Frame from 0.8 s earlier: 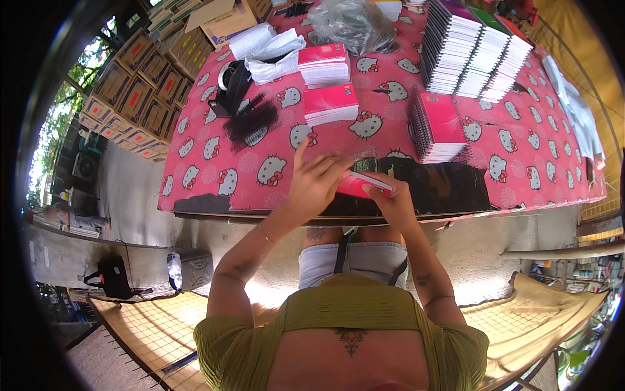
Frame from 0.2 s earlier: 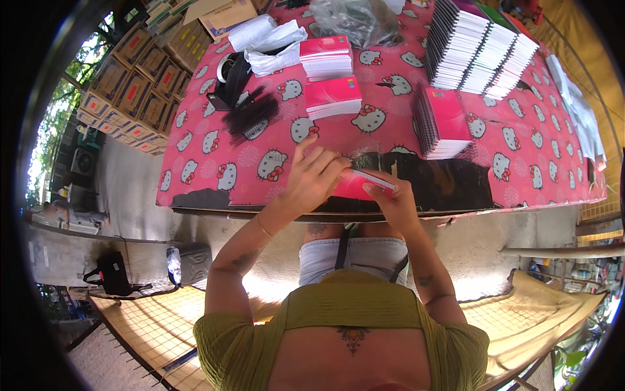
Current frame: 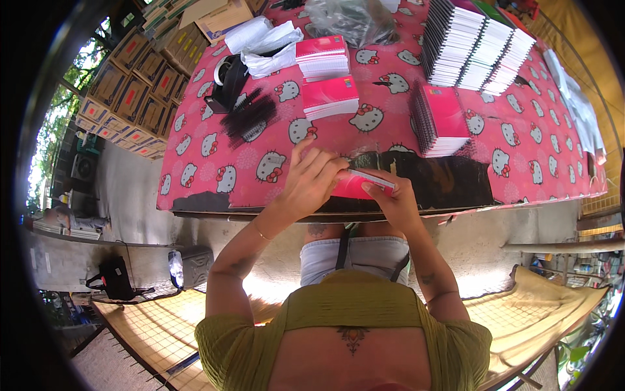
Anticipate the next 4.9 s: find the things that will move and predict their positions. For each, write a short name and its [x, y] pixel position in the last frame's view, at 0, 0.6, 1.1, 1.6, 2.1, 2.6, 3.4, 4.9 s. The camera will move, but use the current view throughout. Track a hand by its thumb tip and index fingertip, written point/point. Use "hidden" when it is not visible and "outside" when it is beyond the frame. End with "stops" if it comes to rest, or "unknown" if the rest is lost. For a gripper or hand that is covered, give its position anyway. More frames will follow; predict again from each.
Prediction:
pink spiral notebook: [360, 184] [362, 184] [359, 175] [358, 176] [355, 178] [348, 173] [347, 170] [349, 177]
left hand: [345, 174]/[344, 164] [346, 181]/[348, 174] [372, 222]/[352, 179] [357, 175]/[355, 161] [364, 187]/[356, 160] [357, 176]/[353, 151] [364, 187]/[350, 149] [364, 173]/[366, 167]
right hand: [366, 185]/[360, 172] [370, 188]/[363, 174] [366, 181]/[361, 164] [365, 180]/[359, 170] [361, 182]/[357, 170] [356, 177]/[352, 165] [357, 178]/[353, 166] [384, 178]/[381, 170]

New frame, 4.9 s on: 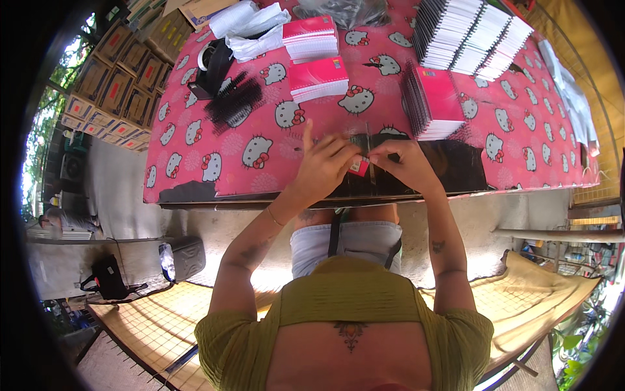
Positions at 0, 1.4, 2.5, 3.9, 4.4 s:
pink spiral notebook: [339, 161] [345, 154] [437, 93] stops
pink unbound notebook: [317, 73] [317, 73] [317, 73] [351, 149] [349, 149]
left hand: [354, 157]/[356, 151] [362, 159]/[369, 148] [419, 110]/[432, 103] [265, 113]/[264, 109] [312, 147]/[311, 139]
right hand: [376, 162]/[372, 153] [381, 155]/[383, 149] [449, 122]/[459, 104] [358, 155]/[355, 141] [357, 154]/[355, 142]

